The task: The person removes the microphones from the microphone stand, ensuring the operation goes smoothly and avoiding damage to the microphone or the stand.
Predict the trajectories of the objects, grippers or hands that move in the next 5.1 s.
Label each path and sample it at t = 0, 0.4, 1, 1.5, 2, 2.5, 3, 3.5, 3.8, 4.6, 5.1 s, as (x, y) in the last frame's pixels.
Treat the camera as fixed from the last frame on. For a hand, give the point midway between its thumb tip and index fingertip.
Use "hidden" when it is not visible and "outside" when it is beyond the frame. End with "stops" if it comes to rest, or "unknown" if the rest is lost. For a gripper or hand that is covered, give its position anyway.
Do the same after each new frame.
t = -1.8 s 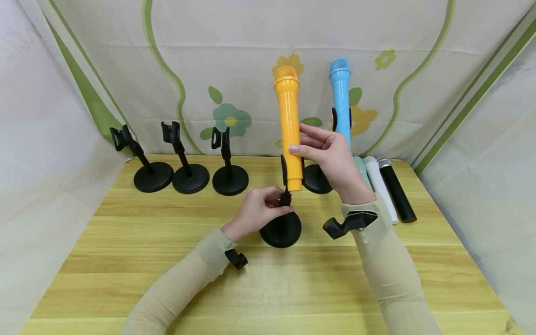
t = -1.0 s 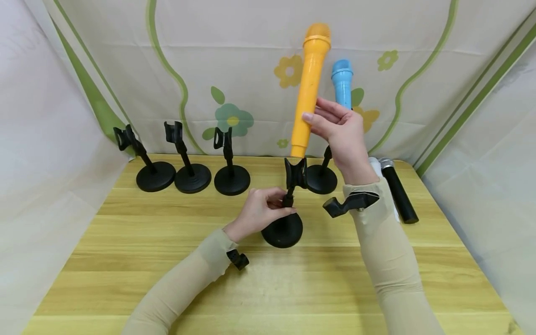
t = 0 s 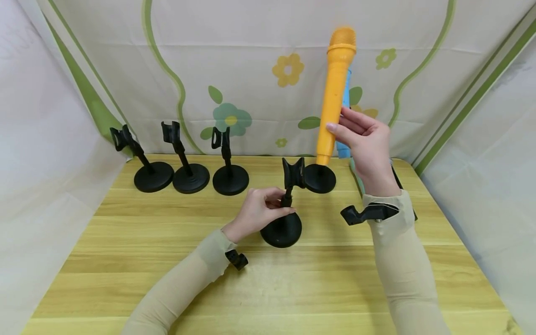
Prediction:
orange toy microphone: (333, 96) (348, 107) (374, 118) (389, 133) (373, 157) (358, 178) (350, 191) stops
right hand: (336, 115) (350, 127) (376, 138) (389, 149) (377, 167) (363, 182) (356, 192) (354, 193) (354, 194) (361, 186) (351, 176)

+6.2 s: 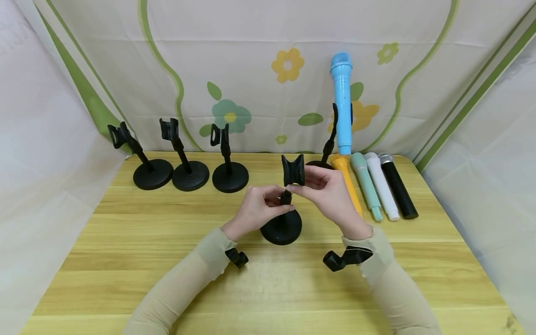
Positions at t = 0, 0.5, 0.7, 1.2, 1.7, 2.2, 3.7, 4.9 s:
right hand: (291, 180) (290, 181) (291, 181) (291, 181) (291, 183) (290, 187) (289, 192) (286, 178)

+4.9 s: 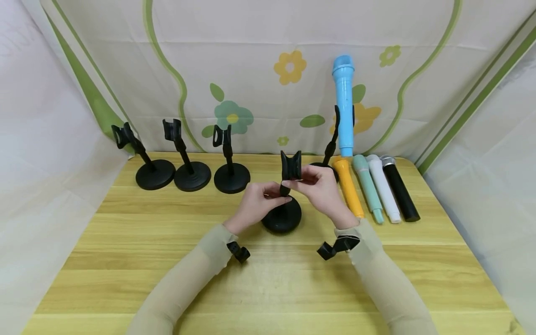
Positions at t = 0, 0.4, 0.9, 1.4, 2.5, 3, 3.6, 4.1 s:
black microphone stand: (285, 191) (284, 164) (277, 152) stops
left hand: (289, 198) (287, 170) (279, 155) (276, 158) (269, 163) (273, 178) (290, 193) (305, 183)
right hand: (287, 179) (287, 151) (277, 136) (273, 141) (292, 154) (313, 167) (343, 169) (344, 154)

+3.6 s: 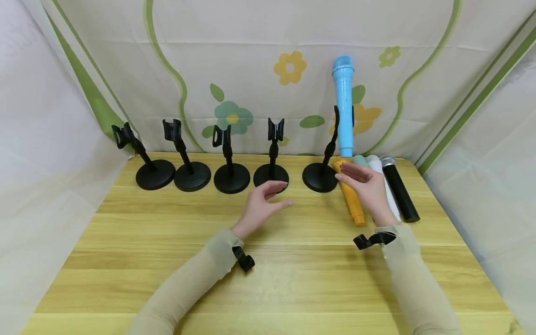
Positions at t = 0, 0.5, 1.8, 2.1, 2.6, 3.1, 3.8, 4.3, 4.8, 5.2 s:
blue toy microphone: (345, 106) (345, 106) (343, 107) (342, 108) (341, 106) (330, 123) (301, 150) (293, 155) stops
black microphone stand: (330, 150) (330, 150) (328, 151) (326, 151) (325, 154) (316, 171) (292, 192) (285, 197) stops
left hand: (290, 193) (304, 184) (326, 163) (325, 164) (326, 168) (318, 185) (294, 206) (288, 211) (289, 208) (289, 199)
right hand: (343, 169) (344, 154) (335, 136) (334, 136) (332, 139) (322, 159) (300, 181) (293, 185) (293, 186) (309, 173)

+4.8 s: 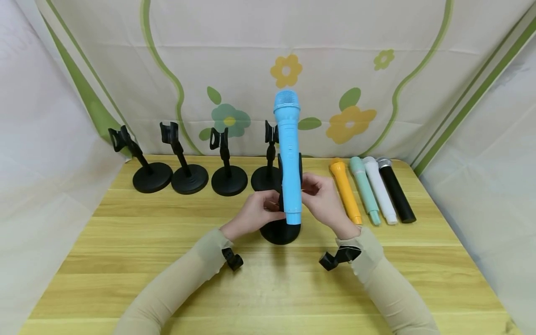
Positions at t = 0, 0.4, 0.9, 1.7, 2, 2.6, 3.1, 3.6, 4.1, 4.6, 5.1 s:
blue toy microphone: (290, 156) (290, 157) (290, 157) (290, 156) (290, 155) (290, 150) (289, 145) (289, 141) (289, 137) (289, 133) (289, 129)
right hand: (291, 187) (306, 174) (306, 159) (291, 157) (291, 155) (290, 148) (290, 143) (290, 138) (291, 134) (291, 131) (291, 128)

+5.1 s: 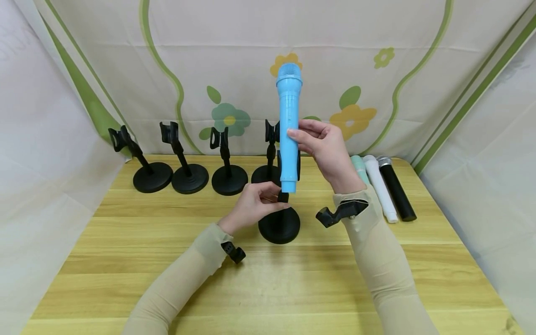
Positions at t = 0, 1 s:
right hand: (291, 126) (292, 115)

